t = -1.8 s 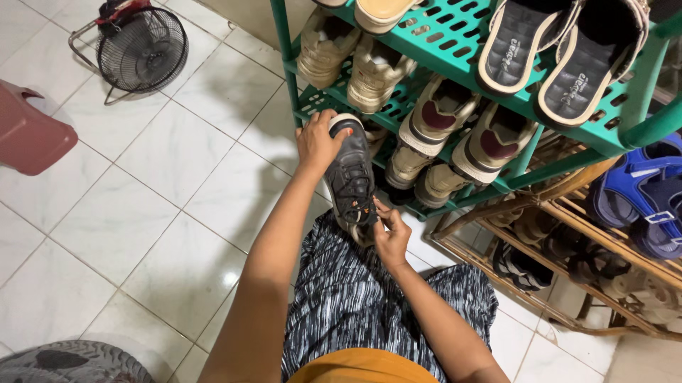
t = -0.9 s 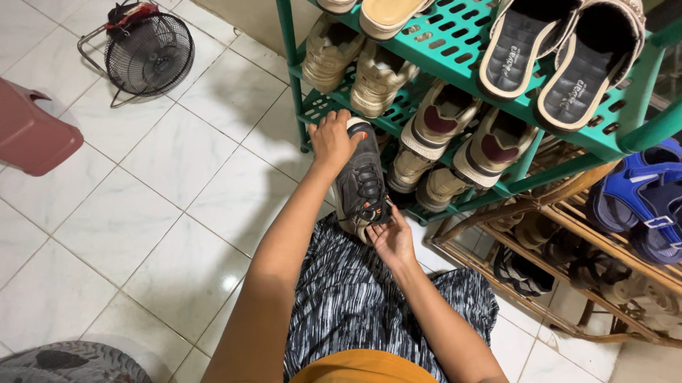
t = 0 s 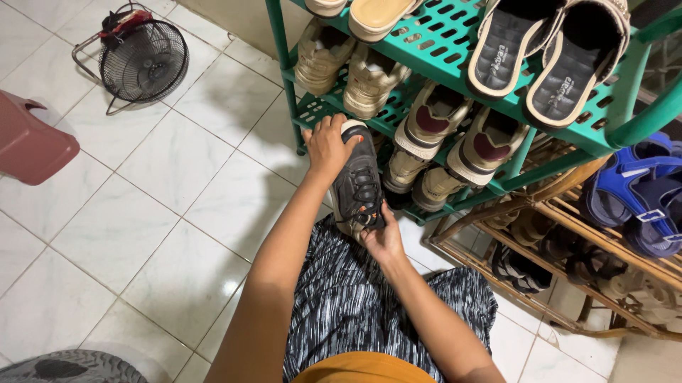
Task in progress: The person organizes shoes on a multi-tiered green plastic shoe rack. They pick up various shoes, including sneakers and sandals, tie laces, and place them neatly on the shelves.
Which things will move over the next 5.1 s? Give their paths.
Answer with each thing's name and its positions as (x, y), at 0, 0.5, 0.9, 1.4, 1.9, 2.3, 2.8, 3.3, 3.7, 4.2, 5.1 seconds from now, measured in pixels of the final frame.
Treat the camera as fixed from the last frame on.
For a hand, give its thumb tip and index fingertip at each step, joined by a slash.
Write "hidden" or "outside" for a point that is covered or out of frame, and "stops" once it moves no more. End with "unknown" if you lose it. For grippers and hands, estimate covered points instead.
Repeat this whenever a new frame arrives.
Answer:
dark gray lace-up sneaker: (358, 181) (359, 177) (350, 180) (352, 177) (335, 177) (305, 160) (324, 135) (329, 129) (324, 121) (321, 117) (325, 125)
left hand: (360, 139)/(344, 124) (352, 169)/(338, 155) (350, 233)/(361, 239) (361, 221)/(366, 223) (333, 216)/(335, 211) (300, 183)/(300, 177) (331, 126)/(331, 125) (345, 123)/(342, 115) (324, 144)/(331, 128) (335, 136)/(331, 111) (366, 145)/(366, 139)
right hand: (384, 204)/(377, 202) (384, 206)/(369, 204) (383, 216)/(367, 211) (377, 219)/(367, 219) (354, 217)/(343, 215) (377, 220)/(361, 219) (395, 212)/(410, 188) (397, 202)/(415, 167) (393, 196)/(417, 167) (391, 196)/(414, 158) (443, 215)/(454, 190)

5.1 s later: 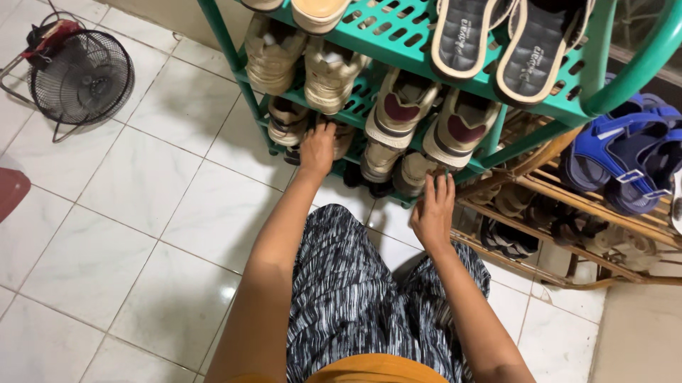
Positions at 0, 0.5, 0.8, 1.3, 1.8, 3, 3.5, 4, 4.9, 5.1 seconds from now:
black flat with bow (left shoe): hidden hidden hidden hidden hidden (385, 222) (397, 252) (394, 248) (391, 250) (388, 245)
black flat with bow (right shoe): hidden hidden hidden hidden hidden (407, 229) (439, 256) (434, 256) (424, 258) (431, 261)
left hand: (333, 137)/(333, 131) (375, 154)/(374, 126) (371, 151)/(350, 117) (343, 155)/(351, 115) (346, 161)/(354, 126) (351, 168)/(354, 125) (406, 259)/(387, 247) (423, 260)/(401, 252) (413, 267)/(399, 263) (408, 271)/(391, 270)
right hand: (422, 201)/(429, 175) (395, 233)/(397, 215) (395, 232)/(399, 215) (378, 227)/(383, 204) (361, 212)/(366, 189) (416, 232)/(422, 225) (423, 303)/(428, 299) (418, 312)/(418, 309) (435, 315)/(449, 273) (481, 269)/(495, 248)

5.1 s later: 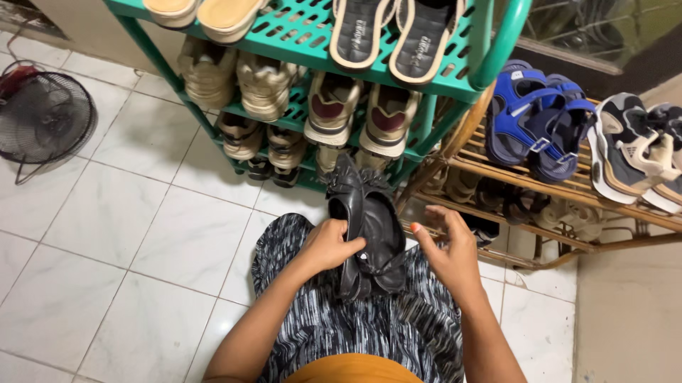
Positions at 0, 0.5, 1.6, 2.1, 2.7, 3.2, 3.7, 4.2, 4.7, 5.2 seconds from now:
black flat with bow (left shoe): (346, 226) (332, 211) outside outside (320, 17) (325, 15) (325, 15) (325, 15) (325, 15) outside
black flat with bow (right shoe): (382, 232) (373, 224) (374, 20) (369, 25) (391, 5) (390, 11) (393, 10) (393, 9) (401, 6) (390, 7)
beige strap sandal (left shoe): (173, 10) (173, 10) (173, 10) (173, 10) (173, 10) (173, 10) outside outside outside outside
beige strap sandal (right shoe): (230, 16) (230, 16) (230, 16) (230, 16) (230, 16) (230, 16) outside outside stops
left hand: (361, 242)/(347, 246) (349, 247)/(322, 250) (334, 27)/(327, 15) (330, 83)/(311, 10) (320, 111)/(336, 44) outside outside outside (353, 111)/(333, 48) (314, 69)/(312, 14)
right hand: (416, 227)/(430, 209) (398, 246)/(383, 224) (388, 35)/(371, 36) (382, 39)/(388, 44) (409, 13)/(415, 22) (414, 20)/(411, 27) (414, 20)/(408, 25) (414, 20)/(411, 24) (422, 14)/(417, 21) (410, 15)/(410, 19)

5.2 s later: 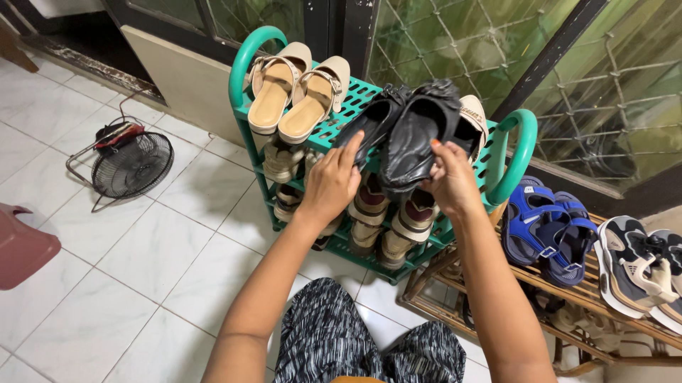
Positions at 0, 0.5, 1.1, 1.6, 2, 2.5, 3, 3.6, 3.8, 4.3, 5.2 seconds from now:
black flat with bow (left shoe): (370, 124) (370, 123) (368, 119) (362, 116) (367, 119) (368, 127) (363, 137) (355, 120) (353, 115) (361, 111) (352, 112)
black flat with bow (right shoe): (420, 133) (407, 127) (400, 114) (396, 113) (406, 122) (412, 131) (409, 136) (396, 125) (395, 121) stops
cream mule with black insole (left shoe): (419, 91) (419, 91) (419, 91) (418, 139) (435, 148) (440, 130) stops
cream mule with black insole (right shoe): (467, 133) (467, 133) (461, 144) (462, 142) (478, 153) stops
left hand: (353, 171)/(360, 136) (393, 195)/(373, 153) (382, 162)/(355, 154) (380, 162)/(352, 153) (392, 170)/(363, 160) (402, 185)/(378, 163) (361, 183)/(335, 143) (355, 157)/(331, 138) (356, 156)/(332, 139) (359, 163)/(345, 121) (346, 157)/(335, 139)
right hand: (434, 142)/(435, 142) (412, 133)/(432, 131) (439, 130)/(453, 145) (435, 128)/(443, 137) (453, 139)/(464, 146) (410, 147)/(436, 137) (414, 148)/(440, 134) (403, 129)/(423, 124) (404, 123)/(425, 121) (377, 174)/(392, 129) (383, 167)/(404, 151)

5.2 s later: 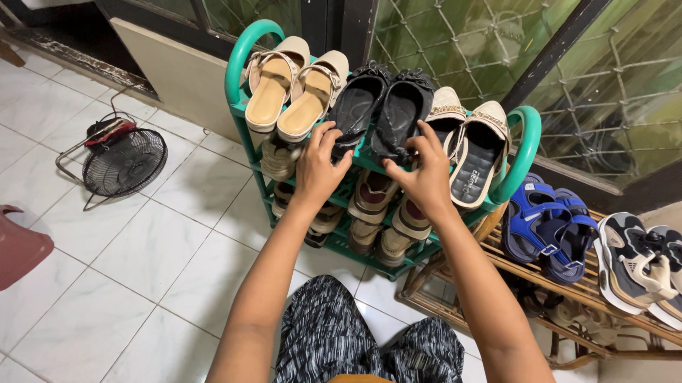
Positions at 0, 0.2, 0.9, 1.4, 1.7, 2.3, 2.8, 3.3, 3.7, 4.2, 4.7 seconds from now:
cream mule with black insole (left shoe): (442, 126) (442, 126) (442, 126) (442, 126) (431, 139) (433, 139) (431, 140) (430, 138) (436, 141) stops
left hand: (350, 153)/(339, 134) (346, 149)/(333, 131) (350, 153)/(348, 134) (392, 170)/(395, 139) (394, 168)/(404, 136) (390, 164)/(400, 134) (378, 161)/(401, 140) (388, 168)/(398, 141) (415, 189)/(420, 156) (440, 199)/(421, 152) (433, 201)/(413, 151)
right hand: (388, 162)/(409, 146) (391, 161)/(412, 148) (378, 166)/(406, 146) (411, 166)/(422, 131) (431, 147)/(438, 121) (429, 149)/(443, 123) (426, 148)/(441, 125) (427, 146)/(442, 122) (461, 139)/(470, 121) (452, 209)/(466, 193) (446, 209)/(465, 189)

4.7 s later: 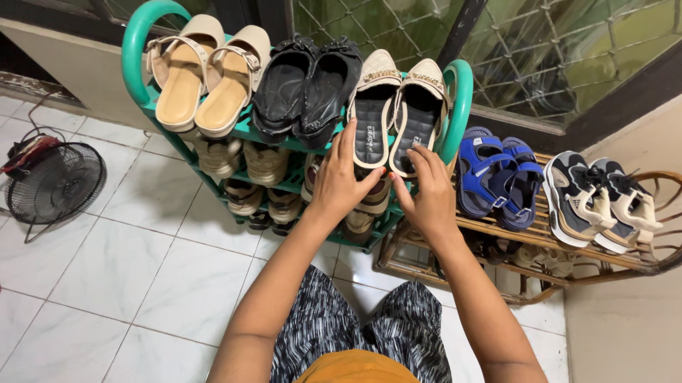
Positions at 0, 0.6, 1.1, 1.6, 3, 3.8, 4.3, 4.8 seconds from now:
beige chunky sneaker (left shoe): (218, 155) (218, 155) (218, 155) (218, 155) (224, 146) (226, 150) (225, 147) (227, 143)
left hand: (381, 170)/(351, 120) (242, 128)/(183, 103) (237, 122)/(188, 95) (256, 160)/(231, 141) (237, 161)/(220, 149) (231, 181)/(222, 167) (227, 175)/(219, 157) (226, 171)/(220, 159)
right hand: (395, 176)/(411, 152) (396, 177)/(421, 146) (397, 176)/(421, 147) (398, 177)/(424, 147) (272, 197)/(271, 164) (266, 189)/(274, 163) stops

